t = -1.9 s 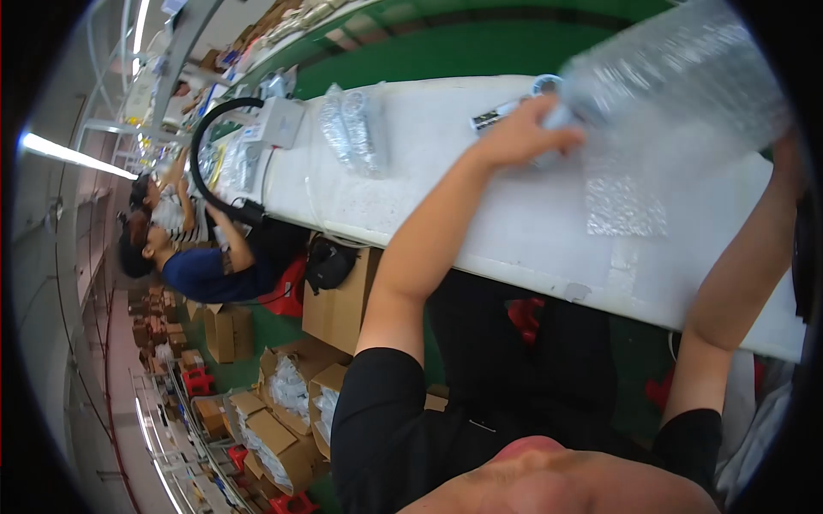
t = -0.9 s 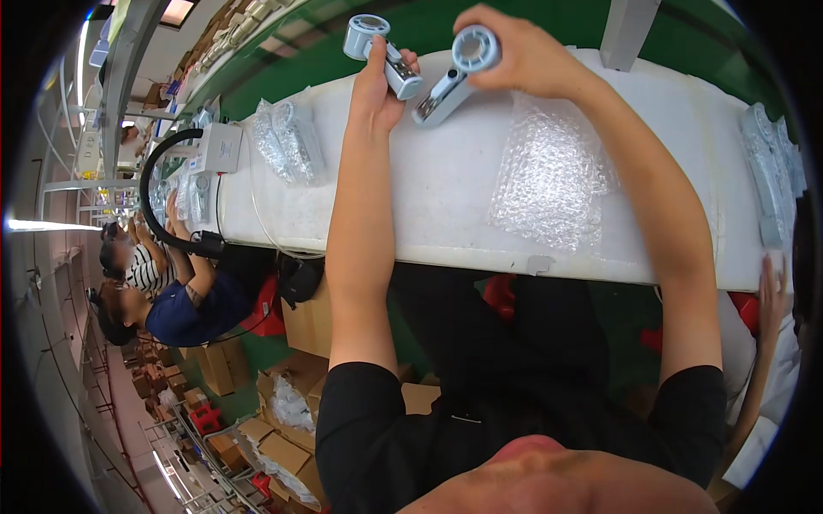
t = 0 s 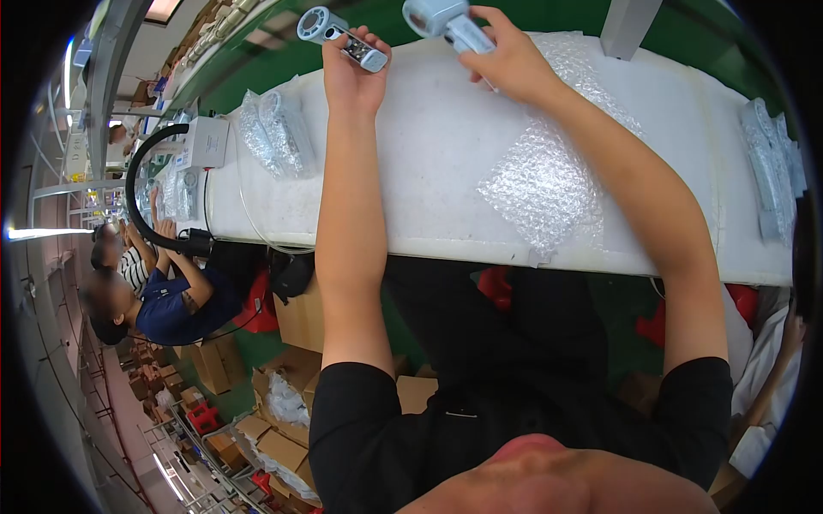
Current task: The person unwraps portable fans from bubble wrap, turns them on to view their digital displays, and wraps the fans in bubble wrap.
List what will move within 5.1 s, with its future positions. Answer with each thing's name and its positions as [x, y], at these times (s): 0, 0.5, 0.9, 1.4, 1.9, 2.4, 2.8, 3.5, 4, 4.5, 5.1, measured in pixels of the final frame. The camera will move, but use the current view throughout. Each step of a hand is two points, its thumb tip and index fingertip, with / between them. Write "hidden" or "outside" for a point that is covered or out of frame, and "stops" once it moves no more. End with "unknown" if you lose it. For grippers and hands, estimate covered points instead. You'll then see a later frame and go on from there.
light blue handheld fan: [342, 39] [421, 28] [420, 38] [420, 39] [427, 40] [427, 39] [428, 35] [426, 35] [414, 33] [426, 30] [467, 39]
light blue handheld fan: [450, 23] [488, 13] [478, 18] [474, 29] [484, 32] [483, 30] outside [782, 312] outside outside [547, 0]
left hand: [343, 39]/[353, 30] [439, 54]/[429, 25] [436, 67]/[432, 28] [442, 72]/[439, 31] [447, 74]/[443, 29] [447, 73]/[442, 30] [444, 72]/[435, 30] [443, 70]/[436, 28] [435, 57]/[434, 31] [445, 58]/[439, 31] [481, 60]/[484, 60]
right hand: [468, 62]/[463, 19] [498, 28]/[473, 11] [492, 37]/[471, 10] [494, 57]/[467, 16] [496, 57]/[467, 20] [488, 52]/[469, 10] [459, 9]/outside unknown

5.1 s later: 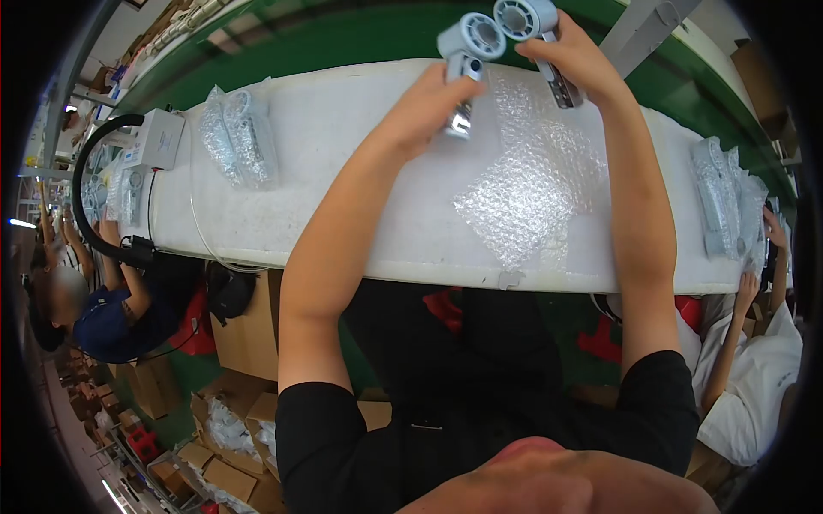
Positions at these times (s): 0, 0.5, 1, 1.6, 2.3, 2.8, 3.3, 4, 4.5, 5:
light blue handheld fan: [465, 67] [501, 200] [427, 164] [402, 36] [399, 33] [343, 48] [359, 37] outside [558, 10] [687, 84]
light blue handheld fan: [540, 41] [492, 59] hidden hidden hidden hidden outside stops
clear bubble wrap bag: [514, 208] [516, 237] [480, 205] [462, 68] [446, 29] [330, 3] [351, 4] [522, 6] [529, 21] [678, 100]
clear bubble wrap bag: [540, 122] [531, 132] [493, 15] [388, 13] stops
left hand: [477, 90]/[475, 89] [514, 217]/[522, 186] [494, 208]/[498, 178] [459, 72]/[434, 44] [414, 37]/[401, 30] [392, 30]/[424, 31] [368, 29]/[405, 26] [417, 43]/[381, 27] [416, 57]/[392, 25] [435, 81]/[443, 55]
right hand: [514, 48]/[520, 24] [512, 84]/[516, 51] outside [479, 12]/[483, 5] [445, 6]/outside [411, 67]/outside [432, 53]/[402, 19] [520, 7]/[528, 3] [523, 37]/[526, 22] [609, 149]/[598, 135]

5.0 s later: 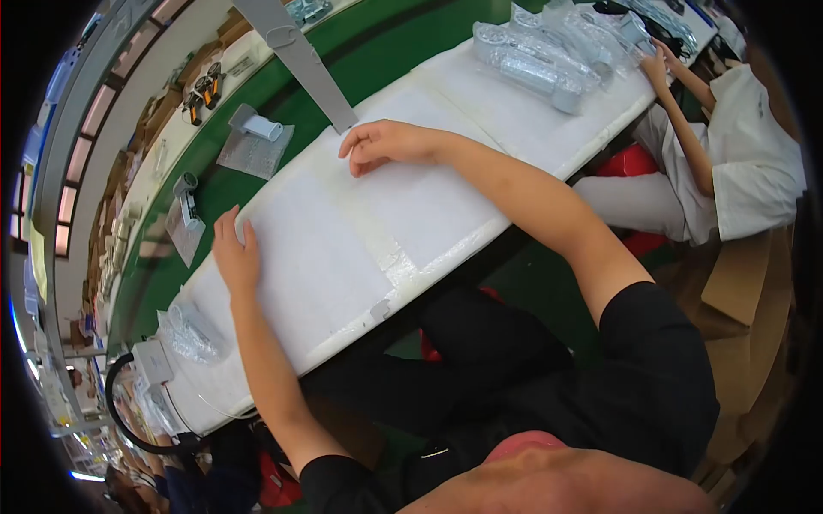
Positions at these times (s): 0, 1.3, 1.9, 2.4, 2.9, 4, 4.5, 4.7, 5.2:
light blue handheld fan: [181, 337] [310, 174] [313, 177] [313, 178] [313, 176] [311, 183] [311, 178] stops
light blue handheld fan: [197, 332] [341, 191] stops
clear bubble wrap bag: [181, 337] [310, 167] [311, 175] [311, 176] [311, 174] [308, 180] [309, 176] stops
clear bubble wrap bag: [199, 333] [345, 192] [341, 187] [345, 188] stops
left hand: [244, 229]/[234, 210] [334, 232]/[317, 205] [295, 134]/[293, 65] [440, 271]/[444, 264] [462, 261]/[463, 250] [459, 267]/[468, 255] [455, 265]/[468, 251] [455, 265]/[470, 251] [460, 266]/[479, 249]
right hand: [361, 160]/[345, 161] [346, 144]/[337, 137] [343, 143]/[342, 133] [341, 148]/[342, 142] [348, 141]/[352, 134] [346, 149]/[348, 141] stops

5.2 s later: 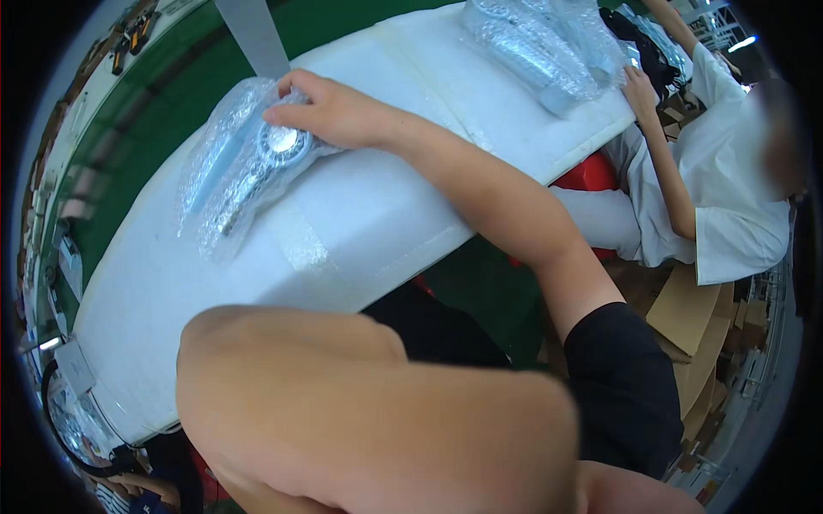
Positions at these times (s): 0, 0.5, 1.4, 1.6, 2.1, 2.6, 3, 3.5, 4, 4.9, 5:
light blue handheld fan: [221, 148] [210, 155] [293, 102] [252, 127] [262, 140] [290, 126] [276, 120] [227, 152] [211, 166] [93, 248] [68, 287]
light blue handheld fan: [262, 170] [273, 154] [282, 161] [266, 163] [254, 173] [262, 184] [256, 195] stops
clear bubble wrap bag: [220, 144] [222, 148] [232, 129] [220, 137] [230, 135] [253, 136] [266, 119] [267, 122] [278, 104] [246, 88] [249, 107]
clear bubble wrap bag: [261, 177] [278, 156] [282, 169] [263, 173] [257, 176] [273, 186] [261, 199] stops
left hand: [439, 348]/[470, 325] [430, 351]/[473, 333] [234, 153]/[237, 99] [211, 175]/[202, 138] [253, 220]/[230, 145] [245, 222]/[239, 144] [199, 191]/[200, 188] [216, 183]/[214, 169] [213, 190]/[206, 174] [136, 243]/[145, 211] [87, 301]/[94, 260]
right hand: [270, 118]/[278, 101] [271, 121]/[283, 104] [277, 122]/[281, 79] [270, 124]/[273, 86] [251, 131]/[248, 87] [266, 100]/[268, 93] [298, 29]/[297, 22] [279, 66]/[292, 58] [288, 54]/[306, 52] [313, 43]/[319, 38] [301, 60]/[306, 52]

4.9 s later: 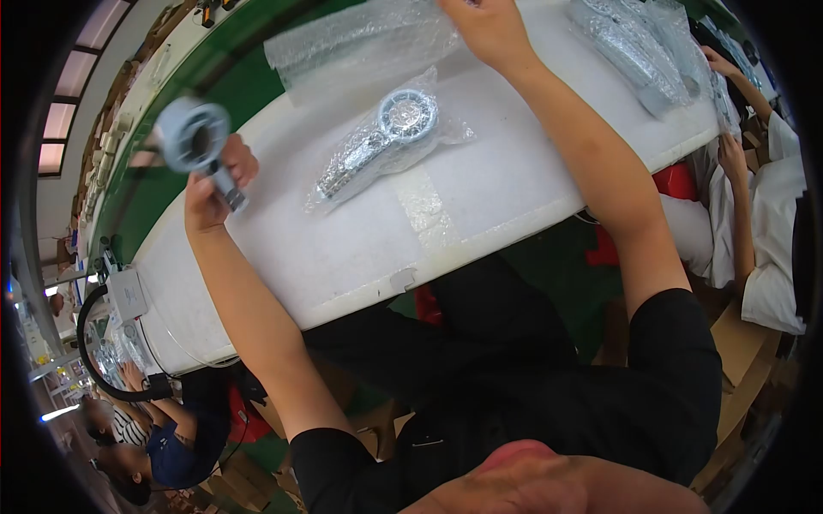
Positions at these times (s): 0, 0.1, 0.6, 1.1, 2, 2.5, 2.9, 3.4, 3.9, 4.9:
light blue handheld fan: [206, 152] [175, 176] [291, 120] [246, 112] [287, 89] [329, 97] [315, 110] stops
light blue handheld fan: [382, 137] [382, 137] [382, 137] [382, 137] [382, 137] [382, 137] [394, 132] [385, 118] [350, 88] [383, 90]
clear bubble wrap bag: [360, 45] [361, 63] [360, 87] stops
clear bubble wrap bag: [385, 143] [385, 143] [385, 143] [385, 143] [385, 143] [382, 146] [405, 135] [407, 105] [368, 71] [393, 37]
left hand: [240, 168]/[253, 140] [177, 212]/[196, 170] [320, 135]/[322, 110] [248, 102]/[265, 77] [309, 105]/[293, 91] [306, 108]/[311, 80] [397, 161]/[406, 109] [394, 143]/[384, 78] [383, 130]/[352, 93] [414, 151]/[381, 102]
right hand: [441, 10]/[445, 7] [427, 24]/[430, 18] [398, 72]/[391, 65] [411, 58]/[383, 22] [399, 77]/[402, 75] [394, 95]/[395, 97] [424, 86]/[417, 85] [437, 57]/[436, 58] outside outside

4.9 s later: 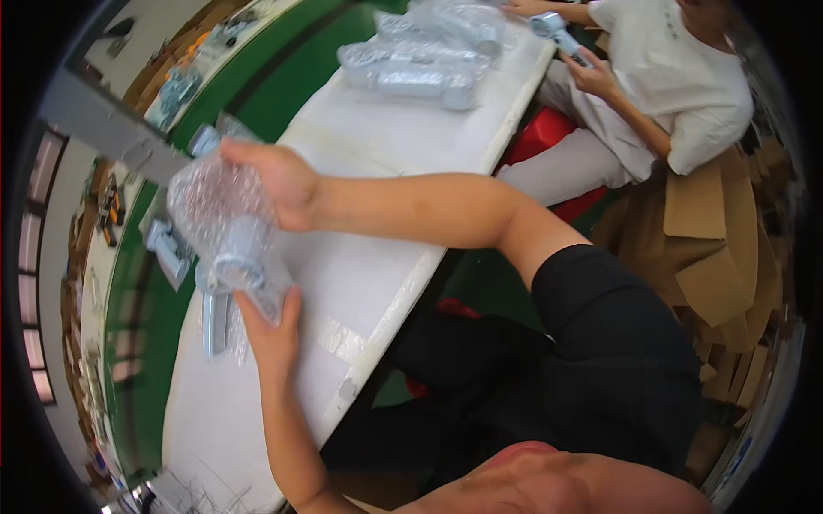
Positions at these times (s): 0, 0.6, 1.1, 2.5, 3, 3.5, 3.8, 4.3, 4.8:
light blue handheld fan: [247, 263] [235, 279] [194, 283] [188, 279] [259, 259] [262, 267] [266, 268] [266, 266] [273, 269]
clear bubble wrap bag: [225, 225] [222, 219] [162, 233] [289, 222] [310, 243] stops
left hand: [288, 299]/[249, 276] [266, 298]/[228, 277] [239, 297]/[210, 282] [222, 300]/[190, 292] [268, 300]/[237, 271] [263, 305]/[231, 273] [278, 297]/[247, 263] [273, 311]/[242, 278] [280, 302]/[253, 269]
right hand: [226, 152]/[209, 169] [220, 197]/[197, 189] [225, 146]/[211, 153] [281, 316]/[258, 295] [339, 436]/[311, 441] [346, 511]/[315, 501] [357, 472]/[320, 465] outside [419, 513]/[372, 487]

